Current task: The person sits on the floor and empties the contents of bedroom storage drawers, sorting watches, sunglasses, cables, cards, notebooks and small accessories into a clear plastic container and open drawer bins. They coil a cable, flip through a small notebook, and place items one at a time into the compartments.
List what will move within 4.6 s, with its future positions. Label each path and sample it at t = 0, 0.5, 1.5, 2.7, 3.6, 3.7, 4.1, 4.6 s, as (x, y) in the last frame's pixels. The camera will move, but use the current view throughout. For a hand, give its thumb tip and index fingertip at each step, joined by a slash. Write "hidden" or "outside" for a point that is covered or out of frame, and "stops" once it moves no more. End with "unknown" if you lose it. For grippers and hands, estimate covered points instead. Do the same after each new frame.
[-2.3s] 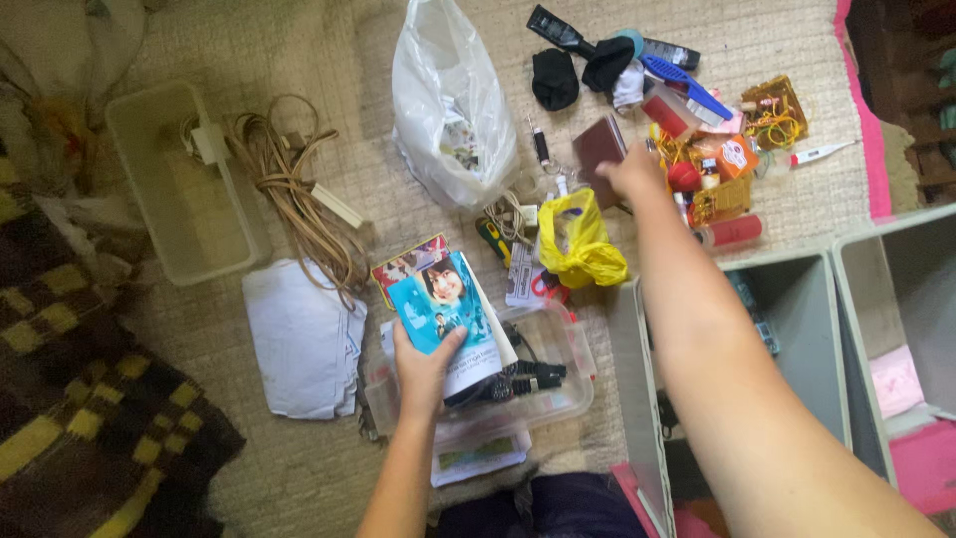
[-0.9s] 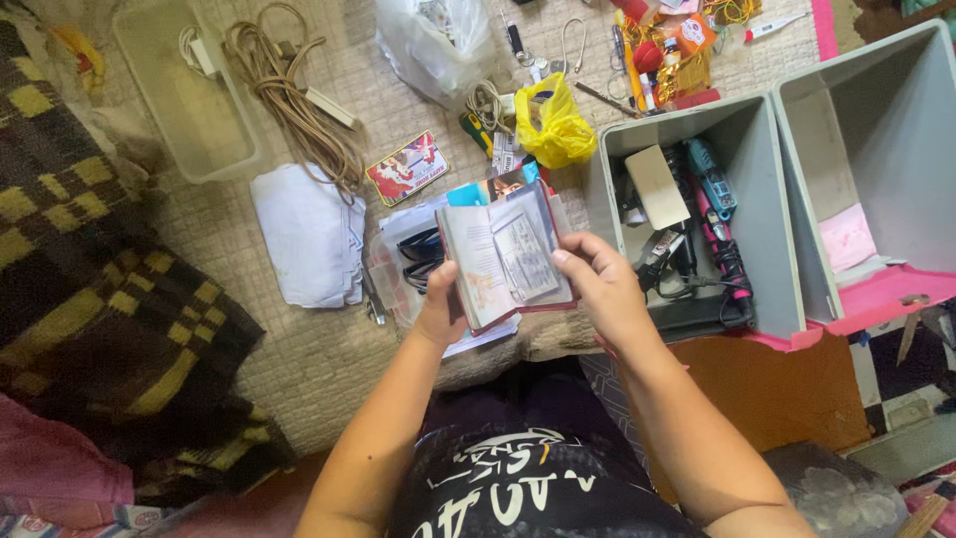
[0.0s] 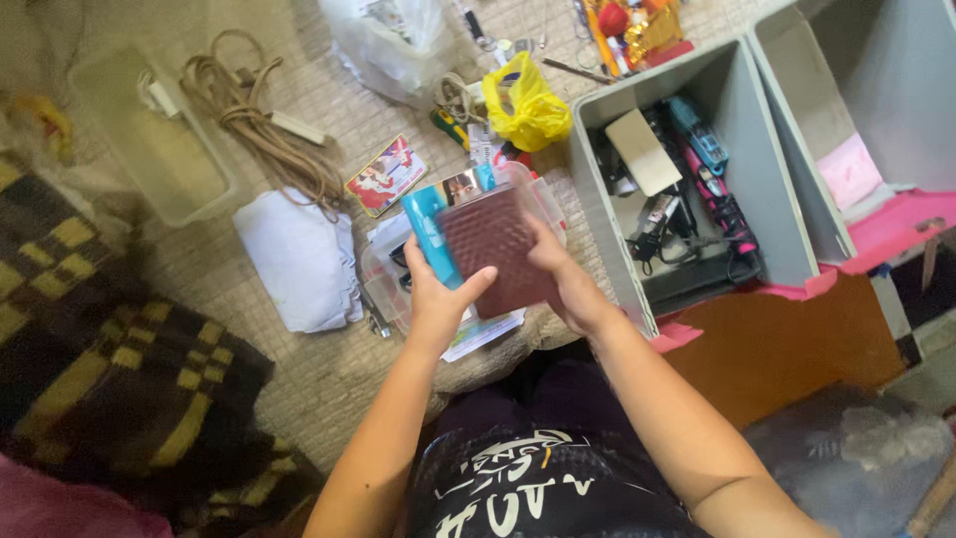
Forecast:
maroon passport booklet: (496, 251) (506, 288) hidden hidden hidden hidden hidden hidden
stack of booklets with blue cover: (442, 217) (499, 237) (768, 315) (666, 322) (684, 310) (683, 310) (688, 305) (691, 307)
left hand: (492, 274)/(432, 227) (516, 283)/(486, 252) (673, 318)/(670, 294) (650, 288)/(648, 285) (651, 334)/(647, 274) (648, 328)/(648, 274) (650, 325)/(644, 275) (647, 333)/(643, 277)
right hand: (536, 256)/(515, 219) (532, 305)/(570, 233) (842, 344)/(816, 305) (705, 322)/(688, 309) (702, 325)/(698, 333) (695, 312)/(682, 316) (692, 297)/(676, 295) (726, 302)/(690, 301)

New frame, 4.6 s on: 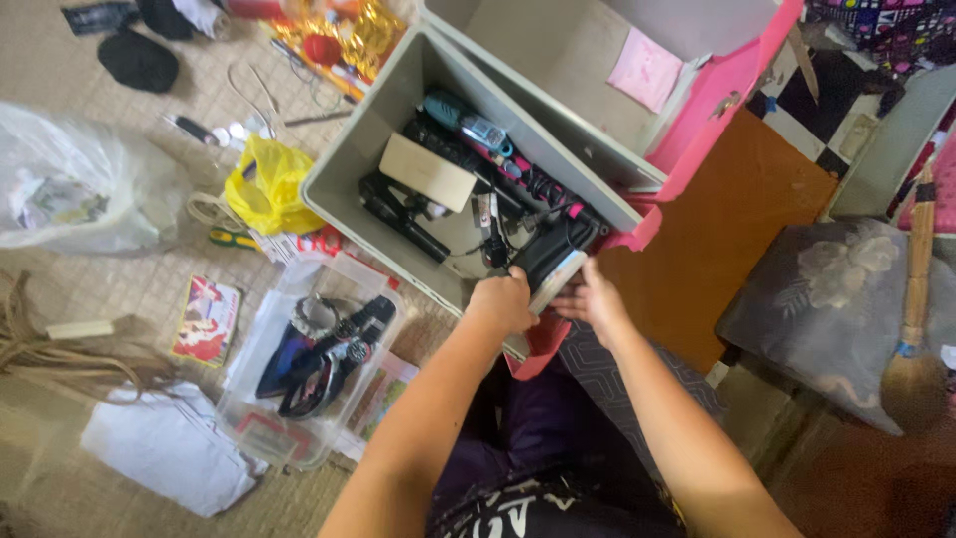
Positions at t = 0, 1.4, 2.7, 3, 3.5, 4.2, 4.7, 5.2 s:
stack of booklets with blue cover: (557, 279) (545, 265) stops
clear container of watches and sunglasses: (311, 359) (311, 359) (301, 353) (320, 341) (331, 342) (347, 325) (305, 357) (305, 357)
Happy Home needle book: (208, 320) (208, 320) (208, 320) (208, 320) (208, 320) (191, 312) (215, 365) (282, 327)
red-handled scissors in card pack: (299, 242) (299, 242) (272, 213) (287, 219) (311, 218) stops
left hand: (536, 322)/(508, 267) (410, 356)/(420, 324) (326, 403)/(311, 385) (293, 410)/(244, 409) (306, 411)/(263, 405) (299, 417)/(285, 409) (184, 420)/(197, 373) (266, 373)/(248, 345)
right hand: (589, 256)/(562, 268) (502, 259)/(521, 257) (269, 259)/(266, 247) (260, 223)/(256, 209) (277, 269)/(295, 255) (201, 293)/(211, 278) (263, 383)/(238, 385) (319, 304)/(310, 293)

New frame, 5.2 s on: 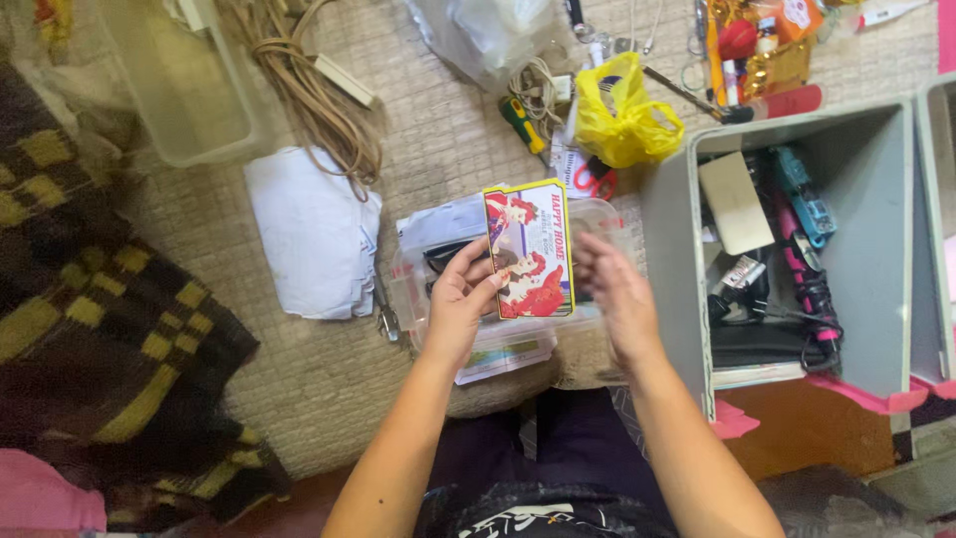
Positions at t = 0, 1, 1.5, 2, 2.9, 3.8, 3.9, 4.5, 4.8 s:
Happy Home needle book: (529, 250) (529, 280) (512, 274) (511, 269) (526, 347) (638, 416) (659, 425) (642, 400) (537, 358)
left hand: (498, 278)/(491, 239) (487, 297)/(521, 272) (432, 282)/(476, 256) (427, 276)/(475, 250) (495, 342)/(495, 317) (578, 395)/(576, 394) (594, 410)/(588, 404) (691, 507)/(637, 367) (599, 461)/(535, 312)
right hand: (596, 263)/(583, 245) (592, 279)/(574, 270) (601, 268)/(584, 261) (602, 265)/(582, 258) (562, 345)/(548, 325) (691, 437)/(675, 418) (718, 449)/(699, 427) (674, 457)/(659, 419) (547, 388)/(542, 349)

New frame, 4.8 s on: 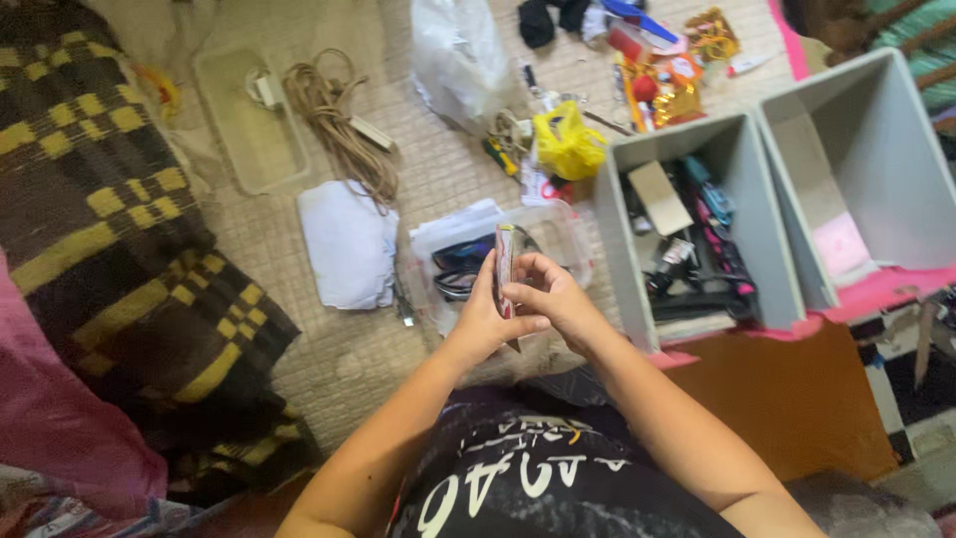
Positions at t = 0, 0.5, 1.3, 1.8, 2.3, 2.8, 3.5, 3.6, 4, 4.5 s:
Happy Home needle book: (506, 276) (407, 240) (406, 231) (416, 204) (442, 187) (468, 181) (479, 221) (480, 216) (484, 201) (536, 253)
black thread spool: (529, 76) (529, 76) (529, 76) (529, 76) (529, 76) (529, 76) (531, 64) (542, 53) (545, 194) (598, 262)
left hand: (545, 325)/(503, 244) (393, 265)/(397, 239) (393, 250)/(405, 236) (405, 223)/(410, 208) (437, 206)/(442, 190) (457, 200)/(460, 183) (465, 234)/(467, 227) (469, 229)/(469, 220) (483, 202)/(470, 189) (525, 255)/(524, 236)
right hand: (511, 288)/(509, 271) (455, 184)/(448, 189) (440, 134)/(439, 130) (445, 141)/(451, 140) (460, 174)/(467, 171) (527, 144)/(531, 144) (520, 62)/(534, 55) (530, 44)/(539, 49) (550, 177)/(543, 178) (607, 253)/(594, 247)

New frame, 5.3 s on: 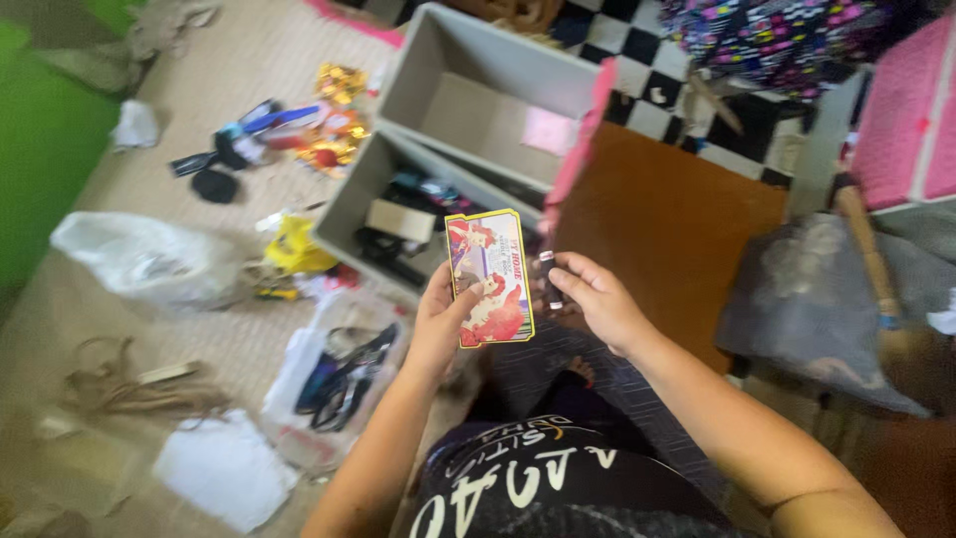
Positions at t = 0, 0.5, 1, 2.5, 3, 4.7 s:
Happy Home needle book: (490, 278) (762, 264) (856, 290) outside outside outside
black thread spool: (551, 279) (808, 278) (896, 324) outside outside hidden
left hand: (481, 287)/(477, 257) (745, 268)/(723, 213) (836, 280)/(852, 260) outside outside outside
right hand: (555, 274)/(537, 266) (822, 277)/(801, 255) (926, 317)/(914, 290) outside outside outside

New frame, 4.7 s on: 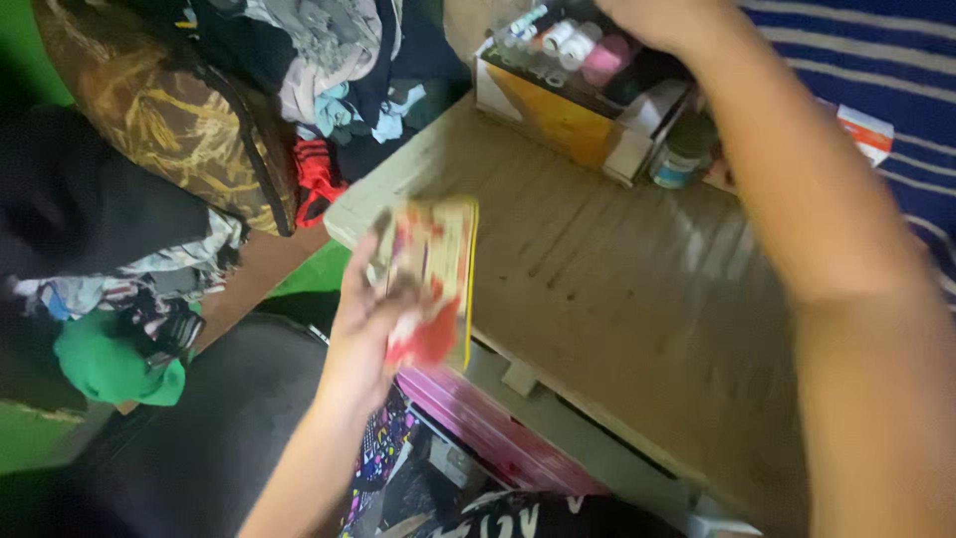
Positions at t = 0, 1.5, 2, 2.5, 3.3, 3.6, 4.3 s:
Happy Home needle book: (427, 284) hidden hidden outside stops
light blue thread spool: (526, 22) (526, 22) (526, 22) (526, 22) (507, 13) (523, 23) (546, 20)
left hand: (413, 299)/(381, 238) (574, 73)/(564, 37) (578, 77)/(566, 41) (566, 95)/(565, 32) (569, 96)/(569, 30) (554, 97)/(555, 16) (514, 397)/(486, 321)

